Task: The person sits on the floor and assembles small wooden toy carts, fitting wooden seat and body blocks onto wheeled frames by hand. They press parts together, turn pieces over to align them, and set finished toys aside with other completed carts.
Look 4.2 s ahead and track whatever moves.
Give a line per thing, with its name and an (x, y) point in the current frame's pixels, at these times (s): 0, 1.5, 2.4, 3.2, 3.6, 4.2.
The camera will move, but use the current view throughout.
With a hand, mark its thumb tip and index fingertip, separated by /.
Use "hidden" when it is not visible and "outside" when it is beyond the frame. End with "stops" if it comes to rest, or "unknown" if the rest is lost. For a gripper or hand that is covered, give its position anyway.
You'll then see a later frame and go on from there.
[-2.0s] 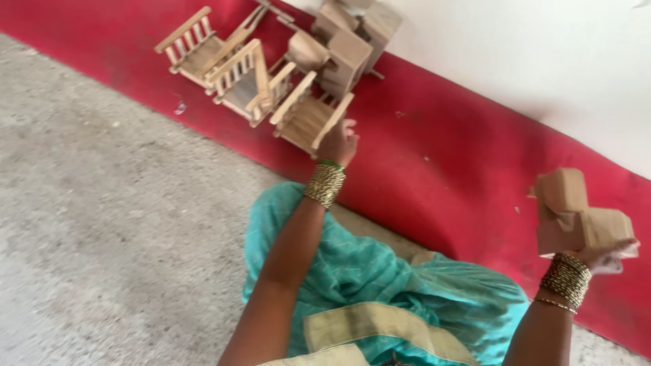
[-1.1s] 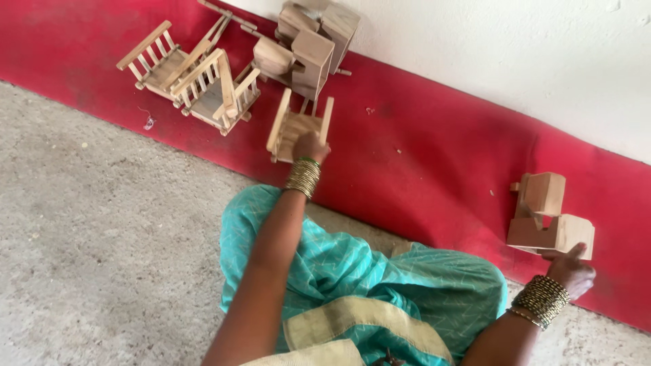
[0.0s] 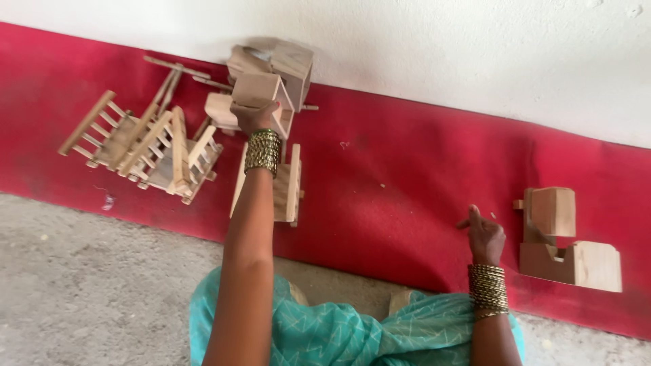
wooden toy truck body: (252, 105) (365, 206) (369, 206) (361, 213) (362, 200) (365, 202)
left hand: (279, 92)/(231, 93) (354, 197)/(381, 203) (376, 253)/(368, 197) (360, 204)/(362, 184) (352, 182)/(361, 192) (353, 175)/(355, 199)
right hand: (472, 206)/(464, 223) (382, 220)/(377, 204) (380, 223)/(375, 234) (351, 240)/(350, 240) (341, 218)/(345, 220) (352, 234)/(345, 219)

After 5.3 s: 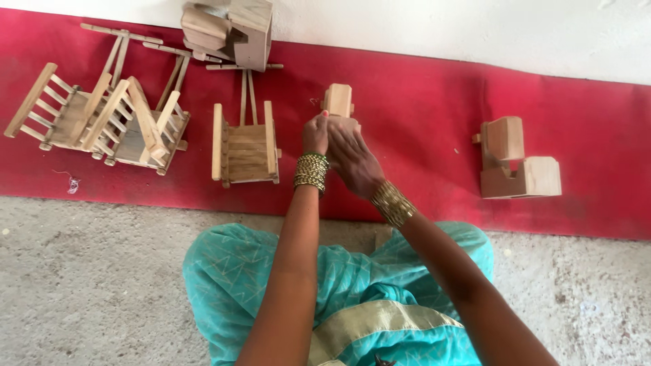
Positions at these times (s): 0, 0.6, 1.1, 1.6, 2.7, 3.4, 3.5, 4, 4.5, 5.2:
wooden toy truck body: (340, 117) (342, 123) (344, 129) (340, 131) (360, 142) (358, 147) stops
left hand: (325, 101)/(335, 118) (299, 112)/(319, 124) (302, 126)/(318, 136) (300, 128)/(316, 137) (381, 157)/(357, 155) (378, 189)/(368, 178) (378, 188)/(367, 179) (375, 182)/(376, 174) (373, 188)/(369, 186) (374, 186)/(367, 185)
right hand: (330, 154)/(321, 134) (371, 129)/(367, 126) (339, 158)/(348, 128) (352, 152)/(362, 126) (404, 149)/(406, 141) (382, 116)/(381, 125) (381, 122)/(378, 129) (337, 134)/(338, 135) (336, 139)/(339, 142) (328, 155)/(326, 155)

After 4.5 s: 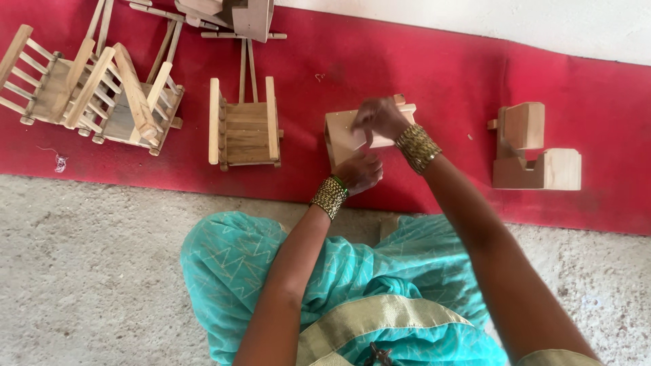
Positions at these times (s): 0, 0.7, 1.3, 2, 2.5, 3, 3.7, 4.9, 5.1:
wooden toy truck body: (364, 132) (368, 133) (365, 134) (366, 132) (367, 128) (365, 124) (360, 119) stops
left hand: (379, 175)/(374, 172) (380, 173)/(372, 171) (379, 175)/(373, 174) (385, 172)/(378, 170) (387, 175)/(377, 167) (372, 107)/(356, 110) (365, 92)/(347, 100) (364, 84)/(343, 93) (364, 84)/(342, 91)
right hand: (341, 123)/(344, 125) (332, 139)/(330, 139) (403, 90)/(408, 98) (385, 120)/(390, 118) (397, 103)/(396, 111) (407, 97)/(404, 93) (401, 92)/(399, 91) (410, 100)/(404, 98) (390, 105)/(385, 106)

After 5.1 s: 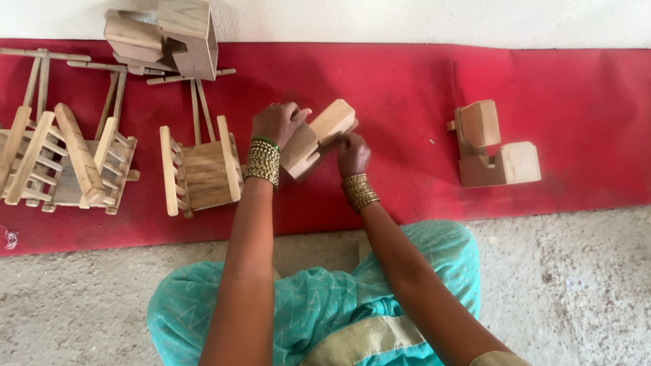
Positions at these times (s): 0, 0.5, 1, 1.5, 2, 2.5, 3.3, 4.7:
wooden toy truck body: (316, 137) (317, 138) (313, 136) (306, 131) (321, 147) (354, 161) (569, 103) (542, 164)
left hand: (314, 107)/(296, 117) (316, 111)/(297, 120) (307, 100)/(291, 110) (295, 86)/(281, 100) (313, 110)/(299, 125) (317, 151)/(307, 133) (207, 161)/(196, 147) (182, 152)/(164, 144)
right hand: (343, 124)/(339, 125) (323, 143)/(319, 144) (320, 144)/(316, 146) (303, 161)/(301, 163) (325, 158)/(316, 159) (352, 134)/(355, 131) (574, 104)/(583, 94) (387, 95)/(383, 105)

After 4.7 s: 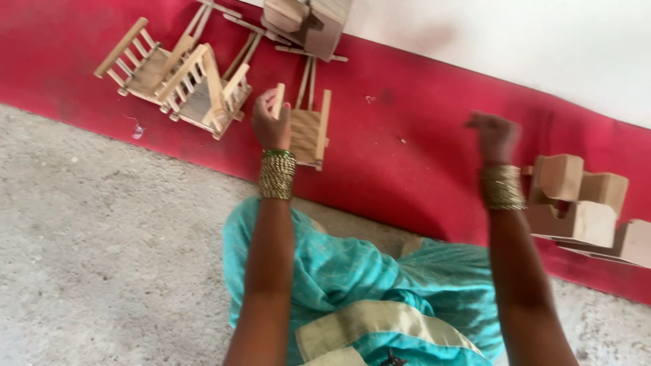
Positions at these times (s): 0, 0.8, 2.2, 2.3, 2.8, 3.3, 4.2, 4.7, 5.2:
wooden toy truck body: (308, 22) (305, 22) (433, 148) (431, 147) (414, 138) stops
left hand: (286, 96)/(275, 85) (180, 109)/(188, 77) (431, 139)/(421, 141) (422, 134)/(412, 133) (402, 126)/(407, 125) (397, 127)/(411, 123) (398, 123)/(415, 119) (396, 126)/(412, 121) (398, 127)/(409, 123)
right hand: (479, 109)/(471, 118) (336, 11)/(336, 25) (460, 158)/(453, 163) (461, 143)/(464, 140) (423, 146)/(420, 144) (403, 161)/(398, 157) (404, 158)/(401, 156) (408, 165)/(407, 162) (416, 136)/(417, 138)

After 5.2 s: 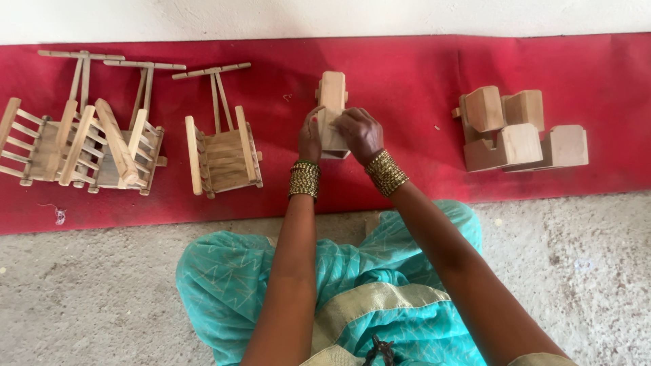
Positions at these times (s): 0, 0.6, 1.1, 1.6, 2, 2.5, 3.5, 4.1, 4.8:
wooden toy truck body: (332, 114) (332, 113) (334, 114) (334, 110) (319, 110) (316, 109) (313, 110) (333, 110) (346, 121)
left hand: (314, 109)/(325, 101) (312, 109)/(318, 93) (317, 113)/(324, 101) (342, 107)/(335, 103) (296, 100)/(298, 101) (293, 101)/(295, 102) (283, 100)/(288, 101) (341, 112)/(332, 113) (346, 145)/(339, 143)
right hand: (329, 113)/(331, 115) (328, 135)/(325, 138) (329, 137)/(329, 139) (352, 124)/(351, 119) (335, 129)/(335, 126) (333, 110)/(331, 112) (313, 130)/(310, 130) (351, 137)/(351, 133) (336, 107)/(337, 106)

